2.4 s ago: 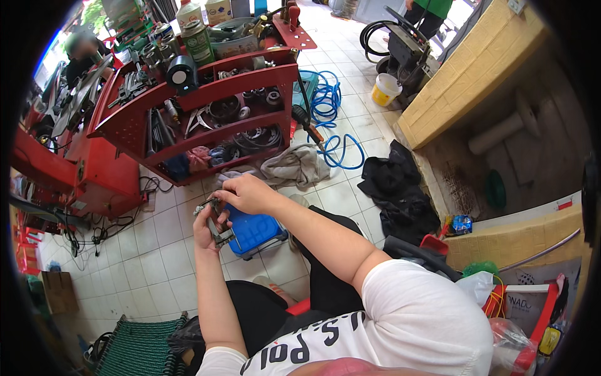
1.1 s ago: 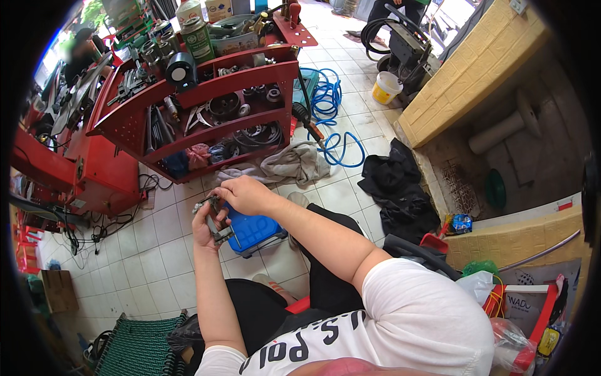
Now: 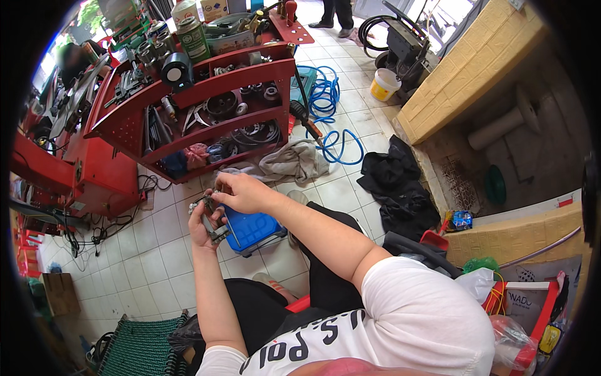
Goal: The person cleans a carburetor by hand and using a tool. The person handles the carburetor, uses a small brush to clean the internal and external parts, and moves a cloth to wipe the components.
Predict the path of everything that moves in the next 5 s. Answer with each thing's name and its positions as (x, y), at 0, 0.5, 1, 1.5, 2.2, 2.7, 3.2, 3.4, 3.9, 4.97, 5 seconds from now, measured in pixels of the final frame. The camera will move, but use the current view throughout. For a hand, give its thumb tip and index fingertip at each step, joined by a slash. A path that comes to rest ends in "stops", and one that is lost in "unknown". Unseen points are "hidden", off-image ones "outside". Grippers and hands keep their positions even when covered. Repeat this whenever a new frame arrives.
left hand: (200, 203)/(210, 190) (200, 202)/(213, 191) (201, 203)/(211, 190) (200, 202)/(212, 191) (203, 202)/(214, 191) (203, 201)/(216, 193) (209, 201)/(220, 191) (209, 202)/(219, 192) stops
right hand: (214, 194)/(220, 193) (213, 197)/(219, 196) (214, 194)/(219, 192) (213, 194)/(219, 194) (216, 200)/(218, 194) (219, 190)/(224, 192) (221, 193)/(226, 202) (220, 192)/(226, 204) (222, 188)/(235, 201) (217, 187)/(221, 205) (215, 188)/(220, 206)

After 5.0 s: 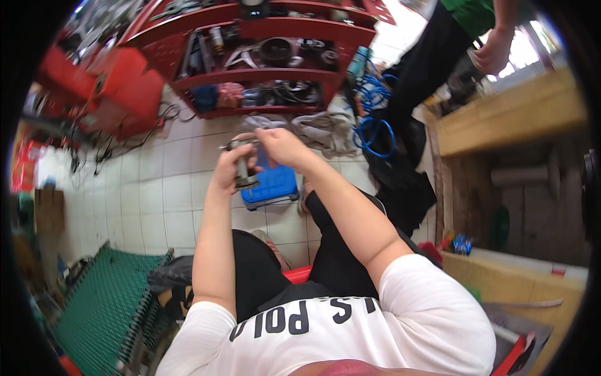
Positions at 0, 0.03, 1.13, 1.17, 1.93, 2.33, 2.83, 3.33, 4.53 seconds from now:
metal shaft assembly with gear: (241, 164) (239, 165) (243, 164) (243, 163) (244, 164) (244, 164) (245, 163) (243, 161) (222, 139)
left hand: (247, 146)/(253, 136) (244, 146)/(251, 136) (248, 145)/(256, 135) (248, 146)/(255, 135) (248, 147)/(256, 136) (249, 147)/(256, 137) (249, 146)/(258, 137) (243, 143)/(255, 136) (200, 126)/(211, 129)
right hand: (257, 130)/(253, 149) (254, 130)/(252, 150) (258, 133)/(256, 146) (258, 133)/(256, 147) (258, 133)/(257, 149) (258, 133)/(257, 147) (259, 133)/(256, 147) (256, 132)/(257, 145) (258, 164)/(267, 163)

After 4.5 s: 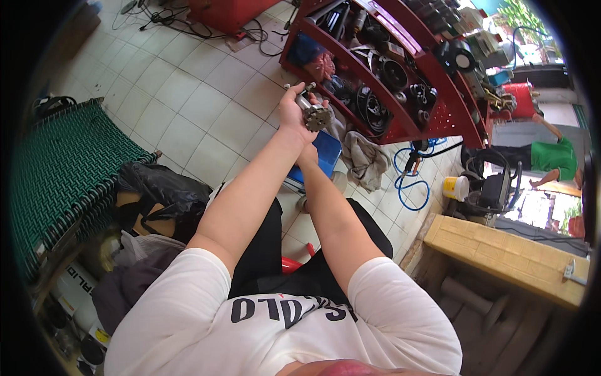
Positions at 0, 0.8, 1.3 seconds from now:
metal shaft assembly with gear: (309, 108) (280, 105) (272, 93)
thin metal rod tool: hidden (376, 139) (371, 160)
left hand: (300, 82)/(307, 92) (271, 80)/(278, 92) (259, 62)/(269, 74)
right hand: (292, 144)/(298, 148) (377, 134)/(373, 133) (365, 159)/(359, 151)

